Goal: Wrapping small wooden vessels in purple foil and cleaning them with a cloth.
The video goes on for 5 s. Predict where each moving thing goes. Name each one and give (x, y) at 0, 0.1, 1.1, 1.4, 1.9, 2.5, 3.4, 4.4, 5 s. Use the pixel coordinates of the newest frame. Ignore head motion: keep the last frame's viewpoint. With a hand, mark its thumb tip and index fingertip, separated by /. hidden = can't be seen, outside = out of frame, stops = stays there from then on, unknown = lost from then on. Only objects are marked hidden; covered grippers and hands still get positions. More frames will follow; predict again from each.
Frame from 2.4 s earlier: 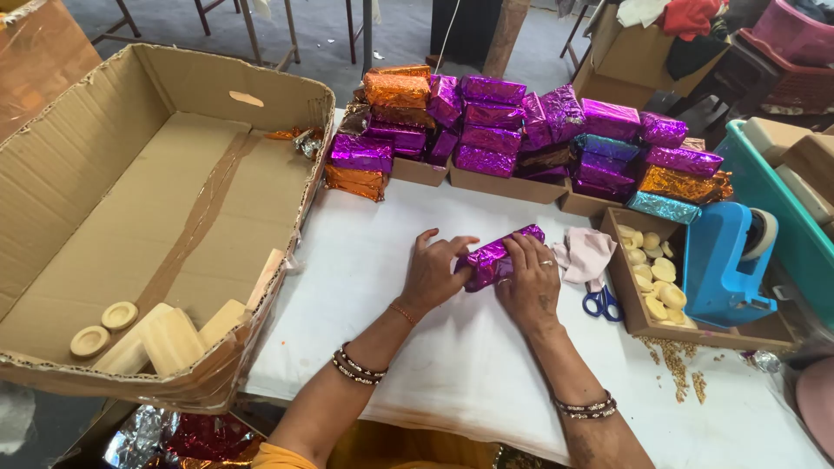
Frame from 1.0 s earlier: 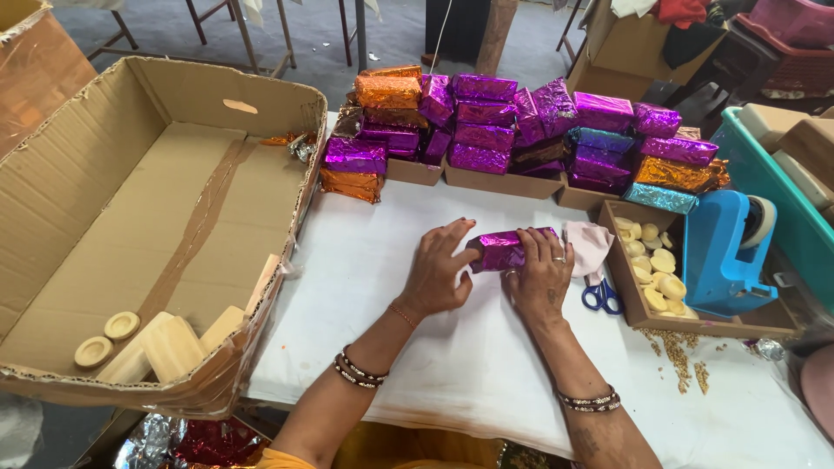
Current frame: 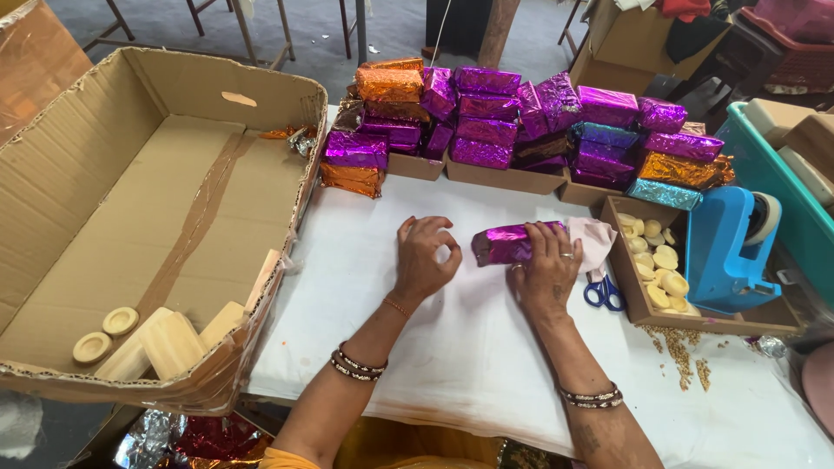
purple foil-wrapped wooden vessel bundle: (516, 244) (521, 242) (514, 246) (536, 236) (518, 245) (511, 253) (481, 251) (485, 257) (488, 252)
left hand: (454, 248)/(451, 251) (452, 244)/(450, 241) (487, 287)/(478, 235) (470, 261)/(472, 255) (474, 266)/(477, 255) (494, 277)/(478, 236) (479, 274)/(479, 253) (480, 275)/(480, 239) (480, 264)/(471, 244)
right hand: (518, 266)/(530, 224) (524, 265)/(537, 223) (497, 263)/(507, 246) (534, 242)/(525, 240) (524, 248)/(507, 247) (502, 261)/(527, 233) (486, 275)/(505, 237) (500, 265)/(512, 238) (499, 261)/(510, 248)

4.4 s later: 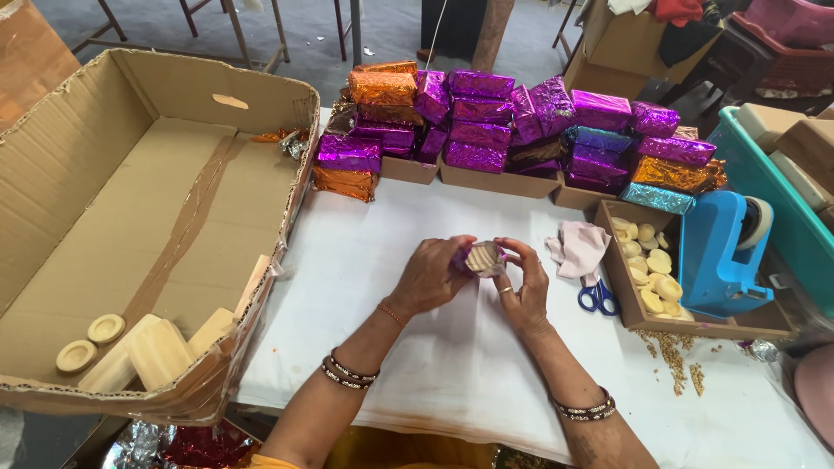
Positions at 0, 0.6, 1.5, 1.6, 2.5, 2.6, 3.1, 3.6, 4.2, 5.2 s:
purple foil-wrapped wooden vessel bundle: (478, 259) (481, 254) (480, 260) (480, 259) (475, 266) (473, 264) (473, 266) (474, 279) stops
left hand: (474, 277)/(473, 241) (474, 266)/(464, 246) (475, 265)/(472, 254) (476, 265)/(472, 253) (471, 267)/(477, 256) (471, 265)/(476, 256) (465, 262)/(473, 254) (476, 274)/(477, 257) (477, 266)/(476, 257) (472, 269)/(476, 243)
right hand: (494, 267)/(505, 240) (492, 263)/(503, 249) (489, 267)/(492, 253) (490, 266)/(492, 254) (485, 269)/(490, 258) (486, 270)/(488, 259) (481, 279)/(487, 258) (486, 272)/(490, 257) (484, 270)/(488, 263) (488, 268)/(490, 249)

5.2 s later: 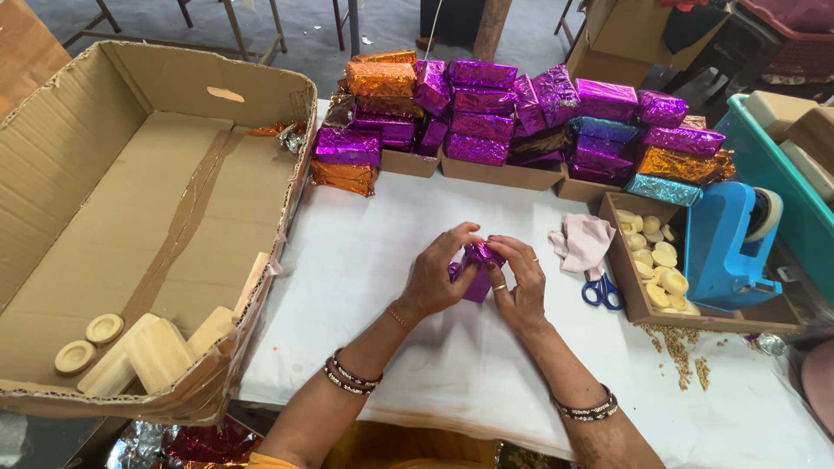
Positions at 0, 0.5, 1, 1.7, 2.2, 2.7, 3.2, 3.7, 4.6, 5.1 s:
left hand: (472, 265)/(476, 238) (485, 274)/(480, 244) (483, 274)/(483, 246) (476, 263)/(477, 246) (477, 262)/(478, 252) (472, 269)/(472, 231) (478, 259)/(479, 242) (476, 257)/(475, 247) (471, 262)/(469, 255) (471, 262)/(468, 256)
right hand: (488, 263)/(490, 244) (488, 264)/(490, 250) (491, 261)/(492, 253) (487, 266)/(483, 256) (505, 260)/(507, 249) (483, 260)/(492, 239) (484, 260)/(492, 237) (498, 254)/(503, 234) (670, 256)/(672, 250) (753, 269)/(757, 270)

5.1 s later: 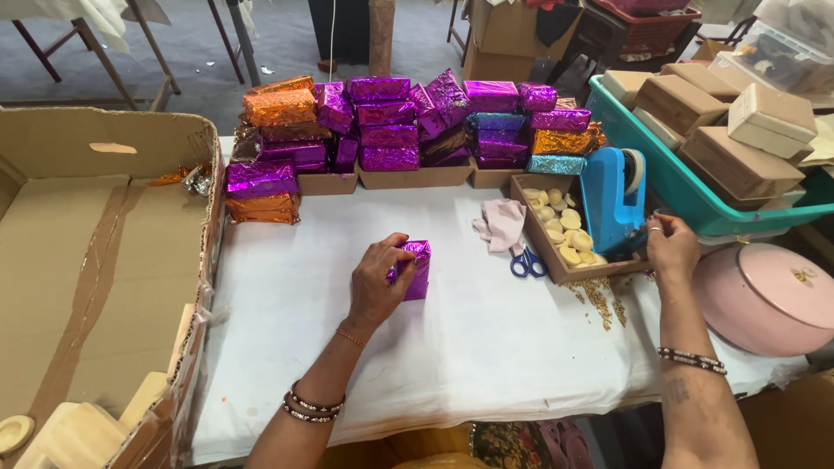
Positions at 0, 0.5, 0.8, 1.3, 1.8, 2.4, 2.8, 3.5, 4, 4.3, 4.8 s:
right hand: (652, 217)/(655, 217) (643, 217)/(646, 218) (647, 213)/(648, 213) (649, 230)/(654, 225) (644, 234)/(653, 229) (651, 239)/(659, 235) (664, 237)/(666, 236) (648, 237)/(648, 240) (646, 234)/(645, 241) (649, 237)/(650, 242) (636, 236)/(635, 241)

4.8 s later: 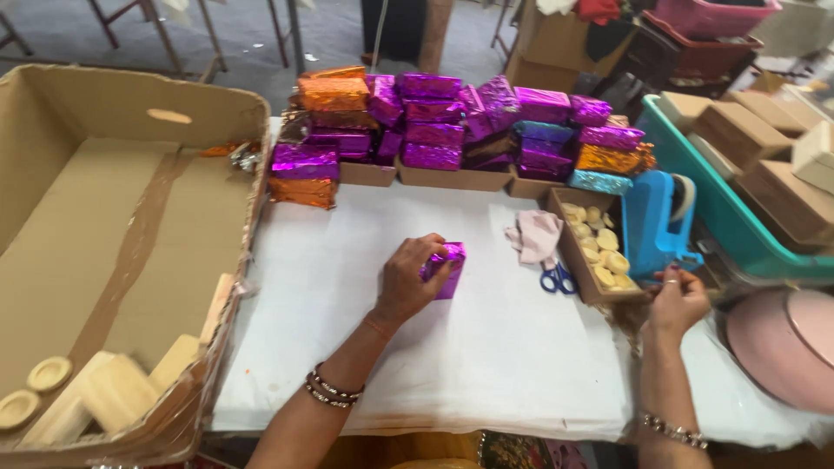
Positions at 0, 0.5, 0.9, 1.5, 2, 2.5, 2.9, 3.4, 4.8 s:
purple foil-wrapped wooden vessel bundle: (446, 270) (447, 271) (452, 268) (455, 263) (453, 262) (451, 262) (446, 262) (438, 257) (460, 259)
left hand: (450, 262)/(445, 251) (450, 267)/(444, 256) (454, 265)/(448, 256) (457, 269)/(453, 255) (456, 267)/(452, 254) (454, 267)/(453, 250) (445, 261)/(443, 242) (447, 258)/(423, 234) (428, 242)/(424, 224)
right hand: (671, 265)/(670, 270) (471, 253)/(464, 256) (477, 255)/(472, 261) (467, 259)/(466, 269) (465, 259)/(465, 274) (465, 257)/(463, 273) (464, 262)/(461, 275) (455, 269)/(456, 280) (461, 272)/(473, 243)

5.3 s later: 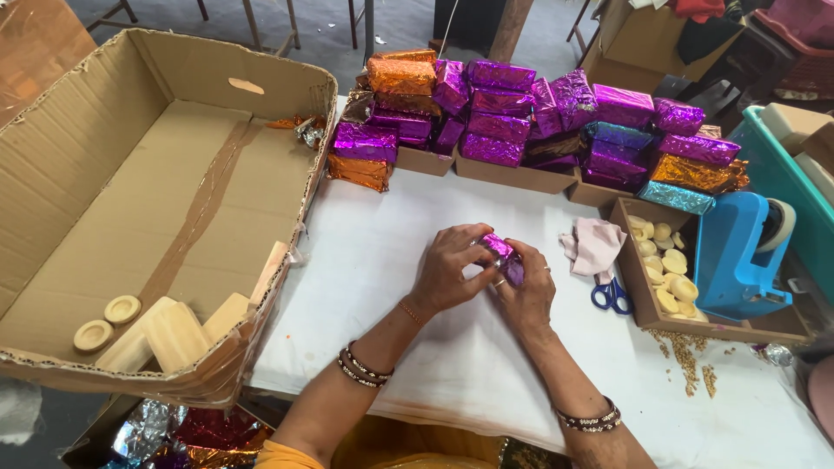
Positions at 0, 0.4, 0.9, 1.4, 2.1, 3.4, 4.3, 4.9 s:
purple foil-wrapped wooden vessel bundle: (500, 258) (494, 257) (488, 258) (491, 259) (477, 245) (494, 267) (491, 275) (498, 266)
left hand: (493, 268)/(485, 261) (477, 246)/(474, 248) (467, 241)/(471, 232) (491, 259)/(483, 221) (483, 250)/(466, 232) (490, 259)/(486, 243) (494, 264)/(489, 259) (491, 258)/(489, 251)
right hand: (491, 272)/(511, 241) (493, 275)/(506, 243) (501, 281)/(500, 246) (492, 272)/(498, 247) (485, 271)/(500, 246) (509, 264)/(520, 255) (507, 265)/(505, 265) (520, 259)/(526, 253)

